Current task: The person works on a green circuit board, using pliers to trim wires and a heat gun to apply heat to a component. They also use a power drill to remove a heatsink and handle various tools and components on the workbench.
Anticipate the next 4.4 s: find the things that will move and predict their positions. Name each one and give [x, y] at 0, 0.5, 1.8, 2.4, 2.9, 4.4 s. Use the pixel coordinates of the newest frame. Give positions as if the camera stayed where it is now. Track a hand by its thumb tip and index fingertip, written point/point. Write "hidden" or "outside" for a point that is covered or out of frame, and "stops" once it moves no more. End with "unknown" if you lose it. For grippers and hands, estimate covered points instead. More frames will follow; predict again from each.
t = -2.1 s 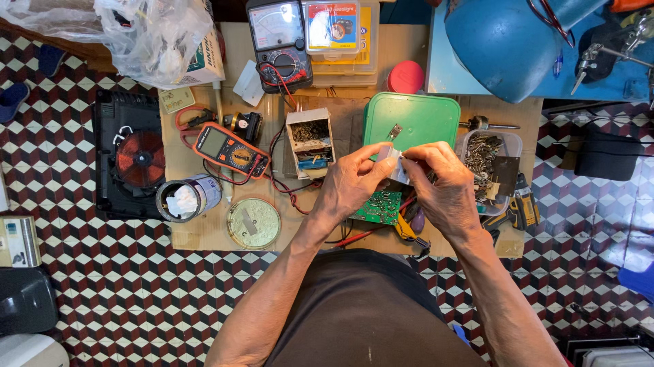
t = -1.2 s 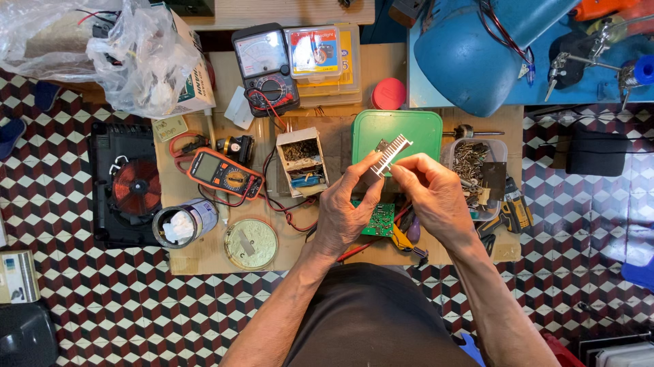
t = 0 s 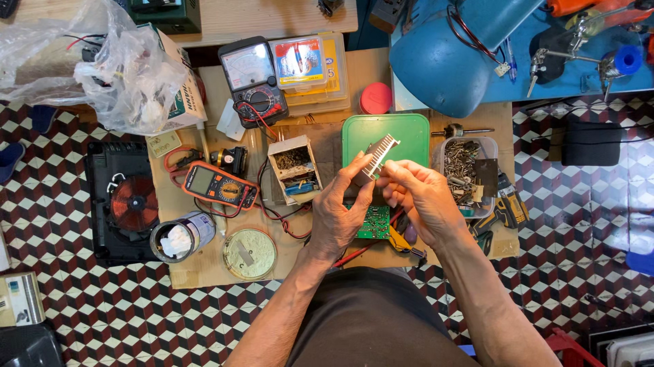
silver finned heatsink: [378, 156] [379, 158] [320, 154] [367, 137] [367, 157] [365, 145]
small black transistor: hidden hidden [369, 151] [389, 155] [392, 159] [297, 234]
green circuit board: [373, 222] [373, 222] [373, 222] [373, 222] [373, 222] [371, 261]
left hand: [372, 185]/[367, 157] [374, 183]/[368, 155] [303, 162]/[301, 149] [350, 137]/[343, 127] [353, 155]/[336, 139] [290, 223]/[296, 214]
right hand: [394, 167]/[385, 171] [388, 173]/[393, 170] [366, 162]/[376, 142] [393, 167]/[403, 150] [392, 162]/[393, 148] [378, 283]/[393, 226]

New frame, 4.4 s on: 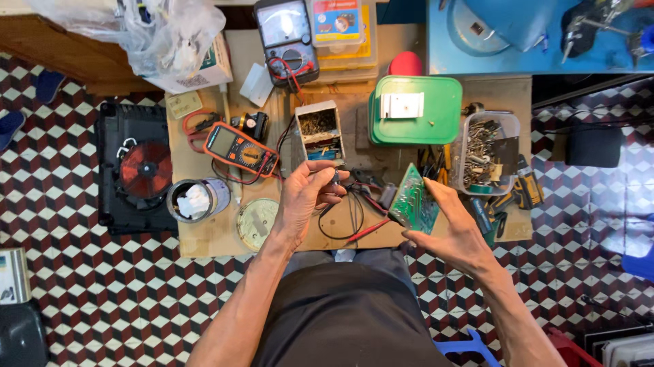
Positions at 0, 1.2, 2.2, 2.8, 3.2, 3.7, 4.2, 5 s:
small black transistor: [336, 177] [413, 118] [433, 104] [435, 109] [436, 108] [434, 114] [435, 114] [430, 120]
green circuit board: [414, 202] [459, 151] [464, 144] [469, 144] [469, 145] [468, 148] [468, 146] [463, 149]
left hand: [327, 171]/[331, 166] [408, 123]/[411, 123] [432, 109]/[432, 99] [430, 111]/[433, 104] [432, 118]/[429, 102] [432, 124]/[433, 107] [431, 126]/[435, 105] [427, 130]/[430, 111]
right hand: [410, 239]/[428, 181] [487, 149]/[439, 141] [493, 142]/[445, 135] [491, 142]/[443, 136] [491, 145]/[445, 136] [491, 146]/[447, 136] [493, 143]/[442, 139] [482, 148]/[436, 147]

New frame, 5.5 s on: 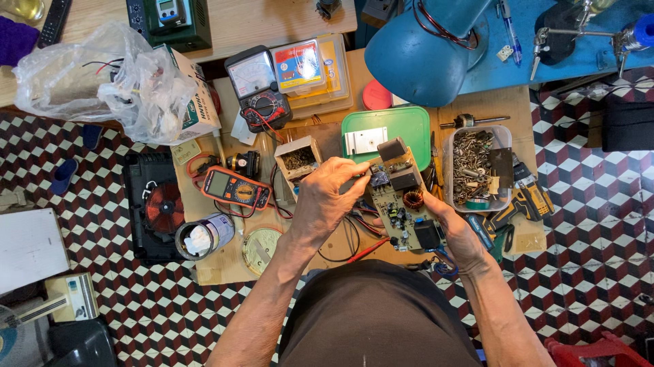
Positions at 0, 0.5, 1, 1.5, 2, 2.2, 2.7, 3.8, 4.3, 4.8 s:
small black transistor: [369, 170] [367, 172] [367, 172] [367, 170] [367, 170] [368, 170] [368, 172] [348, 179] [364, 191] [359, 189]
green circuit board: [404, 199] [400, 199] [399, 199] [401, 197] [400, 199] [400, 199] [406, 196] [369, 221] [371, 214] [371, 214]
left hand: [367, 180]/[368, 164] [364, 183]/[365, 165] [364, 182]/[365, 164] [364, 181]/[365, 163] [363, 182]/[367, 162] [364, 182]/[366, 163] [365, 183]/[364, 165] [333, 184]/[347, 177] [347, 192]/[359, 189] [347, 198]/[357, 185]
right hand: [427, 194]/[391, 190] [423, 195]/[390, 190] [423, 198]/[390, 193] [427, 193]/[388, 195] [427, 200]/[392, 197] [427, 200]/[392, 198] [437, 196]/[399, 195] [381, 246]/[394, 213] [410, 270]/[425, 251] [489, 237]/[479, 237]

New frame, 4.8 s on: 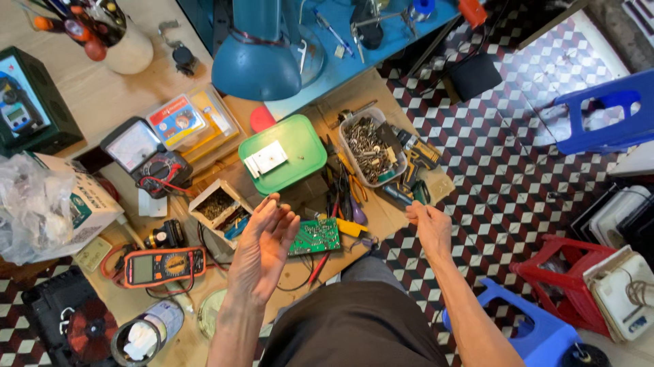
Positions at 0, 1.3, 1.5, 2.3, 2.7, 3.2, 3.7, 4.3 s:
small black transistor: [276, 201] [321, 184] [299, 203] [256, 247] [231, 271] [218, 283] [222, 273] [222, 268]
orange-red soldering gun: [471, 11] outside outside [223, 259] [170, 238] [160, 240] [155, 242] [152, 242]
left hand: [266, 212]/[274, 199] [313, 194]/[317, 184] [291, 207]/[294, 198] [250, 259]/[255, 248] [229, 283]/[235, 273] [213, 292]/[221, 283] [215, 285]/[223, 275] [215, 281]/[223, 272]
right hand: [414, 202]/[409, 206] [516, 9]/[522, 5] [540, 27]/[538, 20] [314, 220]/[318, 214] [238, 221]/[247, 221] [241, 223]/[251, 224] stops

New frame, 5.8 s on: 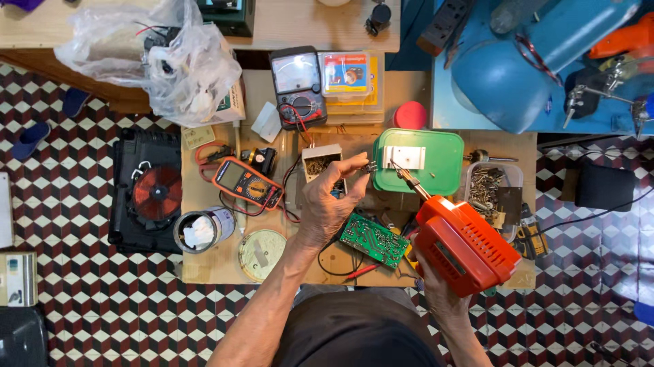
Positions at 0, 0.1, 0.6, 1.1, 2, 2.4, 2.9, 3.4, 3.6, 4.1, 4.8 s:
small black transistor: [368, 167] [387, 166] [423, 152] [426, 145] [422, 148] [420, 148] [419, 150] [422, 145] [424, 147] stops
orange-red soldering gun: [465, 245] [473, 243] [491, 232] [489, 228] [485, 226] [485, 228] [507, 222] [502, 215] stops
left hand: [368, 177]/[360, 159] [383, 177]/[378, 158] [417, 161]/[416, 145] [421, 153]/[422, 138] [418, 158]/[418, 142] [419, 158]/[417, 142] [405, 149]/[414, 152] [409, 143]/[416, 146] [411, 146]/[418, 148] stops
right hand: [417, 256]/[413, 240] [424, 253]/[421, 237] [438, 240]/[441, 224] [435, 238]/[436, 225] [437, 233]/[450, 214] [438, 248]/[434, 229] [450, 232]/[450, 226] [453, 228]/[452, 223] [451, 225]/[449, 221] [454, 223]/[452, 218] [442, 234]/[442, 222]

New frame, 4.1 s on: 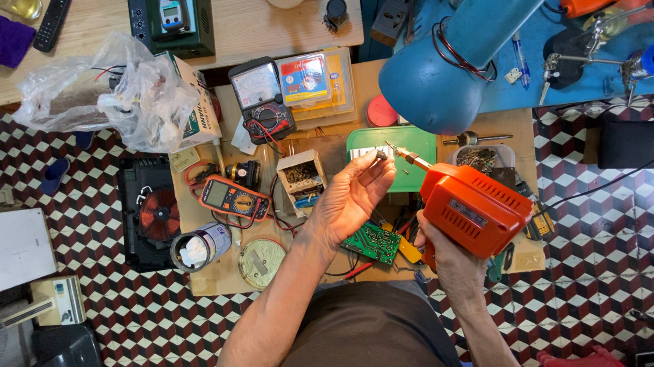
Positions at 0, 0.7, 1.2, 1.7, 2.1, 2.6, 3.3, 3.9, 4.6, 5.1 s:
small black transistor: [381, 155] [383, 155] [384, 156] [381, 156] [372, 165] [373, 172] [372, 174] [374, 174] [372, 175] [400, 185]
orange-red soldering gun: [474, 210] [475, 211] [472, 209] [485, 212] [512, 235] [477, 238] [475, 237] [487, 232] [475, 232] outside
left hand: [366, 157]/[377, 154] [365, 157]/[378, 156] [367, 157]/[378, 157] [369, 159]/[376, 155] [373, 177]/[364, 161] [372, 182]/[365, 166] [375, 183]/[367, 168] [373, 185]/[368, 169] [371, 185]/[370, 169] [400, 195]/[399, 177]
right hand: [423, 227]/[422, 221] [416, 237]/[413, 226] [421, 229]/[419, 223] [428, 227]/[427, 221] [454, 243]/[458, 229] [424, 251]/[424, 245] [424, 252]/[426, 242] [427, 252]/[426, 239] [426, 246]/[429, 235] [597, 230]/[612, 226]

